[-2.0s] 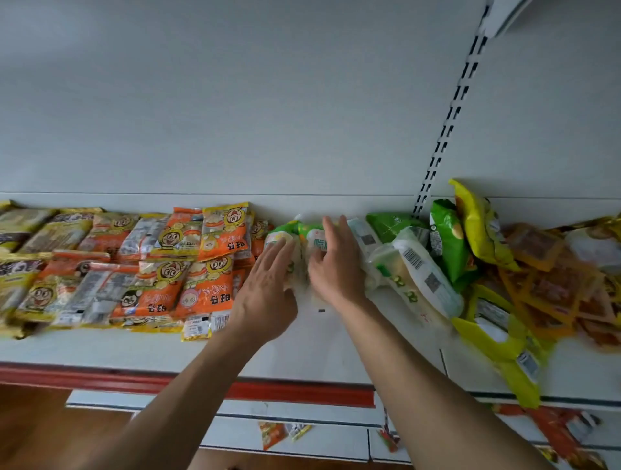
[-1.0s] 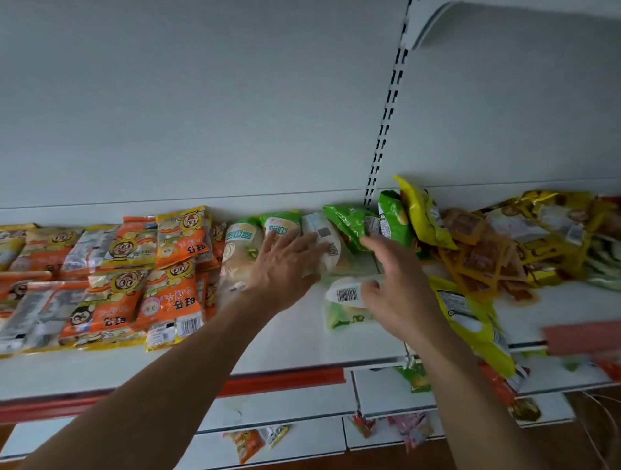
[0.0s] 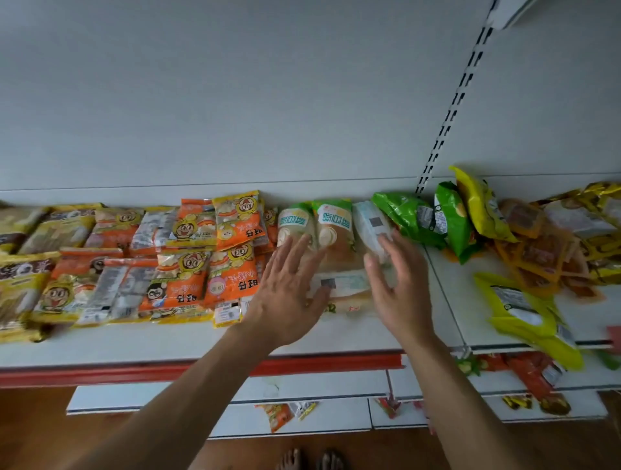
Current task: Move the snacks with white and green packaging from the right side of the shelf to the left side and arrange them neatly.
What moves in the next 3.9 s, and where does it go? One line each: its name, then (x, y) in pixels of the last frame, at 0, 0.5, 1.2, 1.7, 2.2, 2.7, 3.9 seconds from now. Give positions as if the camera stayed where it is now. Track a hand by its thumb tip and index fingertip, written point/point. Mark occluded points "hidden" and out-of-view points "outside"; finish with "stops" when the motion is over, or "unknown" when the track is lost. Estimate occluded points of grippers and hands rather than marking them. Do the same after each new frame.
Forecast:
pair of white and green bread packs: (338, 291) (339, 297) (312, 293) stops
green chip bag: (408, 216) (408, 216) (408, 216) (408, 216) (408, 211) (416, 223) (421, 244)
yellow chip bag: (527, 317) (527, 317) (527, 317) (527, 317) outside outside (536, 262)
left hand: (328, 280)/(324, 240) (334, 270)/(331, 240) (325, 252)/(323, 239) (453, 258)/(447, 226) (471, 235)/(437, 202) (486, 249)/(446, 237) (464, 270)/(450, 255)
right hand: (367, 254)/(377, 236) (348, 257)/(358, 239) (352, 245)/(361, 237) (481, 267)/(509, 251) (586, 283)/(593, 260) (605, 229)/(597, 202) (496, 247)/(512, 224)

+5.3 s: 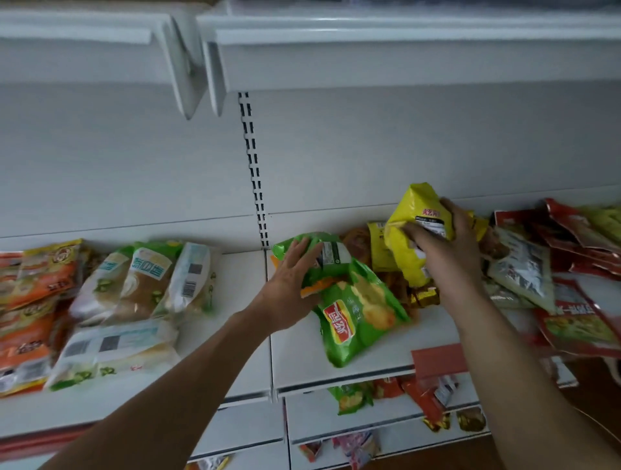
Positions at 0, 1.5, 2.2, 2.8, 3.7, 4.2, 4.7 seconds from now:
green chip bag: (312, 258) (246, 260) (249, 269) stops
green chip bag: (357, 312) (357, 312) (357, 312) (267, 336) (223, 350) (214, 351) (204, 355)
yellow chip bag: (419, 231) (270, 307) (282, 303) (290, 272) (275, 332) stops
left hand: (321, 294)/(318, 238) (268, 303)/(266, 259) (261, 319)/(261, 301) (264, 325)/(257, 306) (255, 336)/(251, 300) (250, 334)/(247, 300) (254, 340)/(248, 298)
right hand: (407, 219)/(438, 194) (266, 314)/(266, 269) (268, 302)/(269, 268) (288, 268)/(287, 253) (263, 327)/(269, 293) (271, 329)/(274, 291) (255, 359)/(261, 302)

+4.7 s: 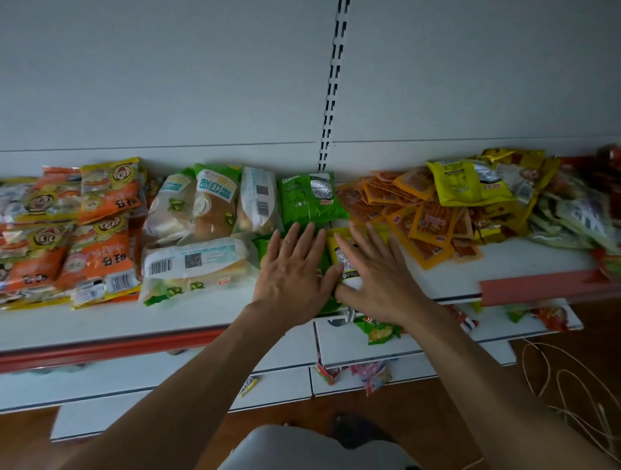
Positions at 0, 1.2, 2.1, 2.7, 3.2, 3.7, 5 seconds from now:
green chip bag: (294, 271) (343, 259) (343, 259) (343, 259) (343, 259) (343, 259) (285, 264)
yellow chip bag: (351, 260) (378, 261) (378, 261) (378, 261) (378, 261) (378, 261) (353, 266)
yellow chip bag: (469, 182) (471, 173) (313, 172) (348, 174) (380, 193) (373, 189) (345, 188)
bunch of orange snack packets: hidden (387, 198) (359, 191) (406, 152) (414, 155) (409, 158) (366, 180)
left hand: (338, 262)/(321, 225) (463, 185)/(438, 171) (313, 166)/(315, 162) (347, 159)/(333, 154) (386, 194)/(381, 156) (385, 202)/(381, 169) (340, 233)/(324, 206)
right hand: (332, 281)/(336, 228) (476, 176)/(488, 153) (353, 209)/(358, 184) (405, 159)/(401, 154) (426, 158)/(422, 143) (424, 160)/(424, 145) (335, 220)/(333, 194)

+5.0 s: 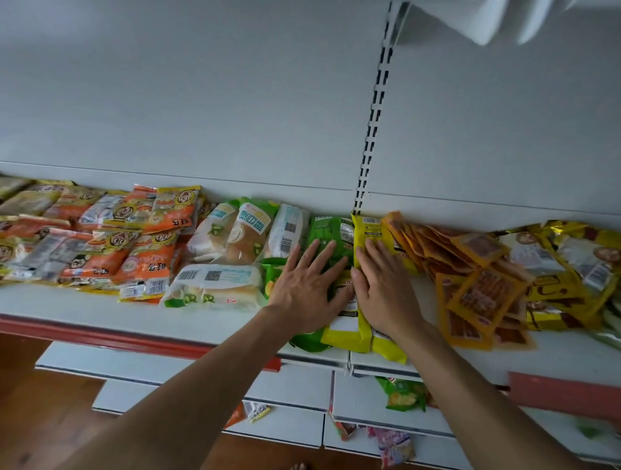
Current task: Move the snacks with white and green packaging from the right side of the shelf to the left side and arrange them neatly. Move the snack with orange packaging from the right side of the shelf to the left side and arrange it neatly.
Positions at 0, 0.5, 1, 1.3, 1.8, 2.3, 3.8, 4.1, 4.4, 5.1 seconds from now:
yellow chip bag: (361, 320) (347, 318) (356, 315) stops
yellow chip bag: (376, 238) (376, 238) (361, 234) (361, 242) stops
bunch of orange snack packets: (403, 235) (403, 235) (403, 235) (403, 235) (403, 235) (403, 235) (403, 235) (403, 235) (403, 235) (429, 248)
left hand: (353, 283)/(347, 252) (339, 281)/(337, 251) (340, 278)/(336, 243) (356, 273)/(351, 244) (446, 291)/(453, 236) (493, 282)/(478, 243) (539, 293)/(485, 244) (538, 293)/(478, 248) (515, 269)/(481, 243) (429, 243)/(428, 234)
right hand: (353, 268)/(358, 242) (342, 267)/(348, 242) (342, 260)/(348, 243) (375, 254)/(379, 239) (445, 289)/(465, 241) (479, 329)/(503, 280) outside (591, 288)/(606, 265) (605, 285)/outside (464, 279)/(464, 245)

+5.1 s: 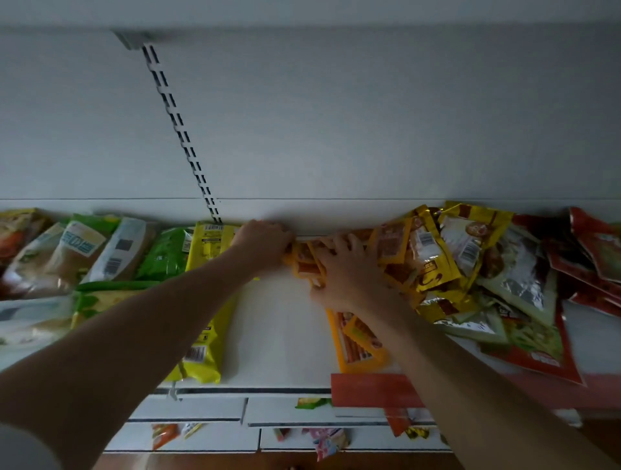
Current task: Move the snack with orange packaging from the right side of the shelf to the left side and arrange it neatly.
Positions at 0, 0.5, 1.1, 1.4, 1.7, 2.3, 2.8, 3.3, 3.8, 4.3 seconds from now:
bunch of orange snack packets: (289, 250) (314, 227) (464, 221) (481, 222) (490, 218) (349, 267) (284, 282) (298, 265) (313, 278) (318, 280)
few orange snack packets: hidden hidden (374, 262) (413, 263) (400, 263) (334, 309) hidden hidden hidden hidden
left hand: (285, 245)/(289, 236) (292, 228)/(304, 214) (457, 271)/(436, 225) (417, 294)/(407, 229) (379, 281)/(389, 245) (326, 244)/(360, 249) (255, 239)/(299, 250) (309, 250)/(310, 232) (324, 259)/(325, 253) (311, 265)/(304, 255)
right hand: (309, 281)/(317, 245) (337, 252)/(329, 231) (473, 224)/(499, 205) (502, 215)/(507, 213) (521, 207)/(519, 203) (373, 246)/(379, 238) (299, 286)/(287, 283) (313, 254)/(315, 240) (300, 292)/(302, 267) (311, 280)/(311, 262)

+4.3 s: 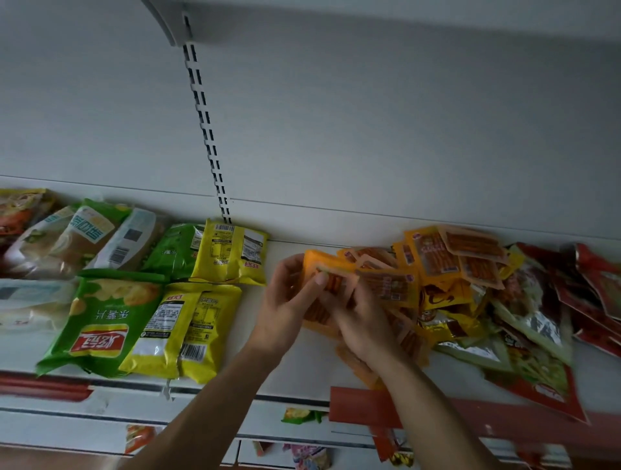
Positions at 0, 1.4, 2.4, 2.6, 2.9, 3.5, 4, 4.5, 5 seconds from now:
bunch of orange snack packets: (328, 289) (284, 262) stops
stack of orange snack packets: (374, 354) (374, 354) (421, 335) (408, 349) (406, 344) (398, 318) (378, 304) (329, 301) (326, 314)
orange snack packet: hidden (346, 321) (372, 326) (374, 327) (367, 332) (344, 325) (342, 303) (302, 283) hidden
left hand: (323, 273)/(315, 263) (263, 257)/(262, 249) (382, 351)/(348, 319) (373, 350)/(355, 307) (376, 357)/(361, 328) (373, 344)/(355, 320) (355, 327)/(362, 308) (320, 313)/(327, 283) (311, 342)/(319, 311)
right hand: (320, 288)/(322, 271) (302, 248)/(304, 239) (436, 347)/(435, 352) (428, 359)/(427, 360) (430, 355)/(426, 358) (412, 331)/(415, 320) (390, 310)/(389, 294) (327, 322)/(326, 300) (321, 336)/(324, 314)

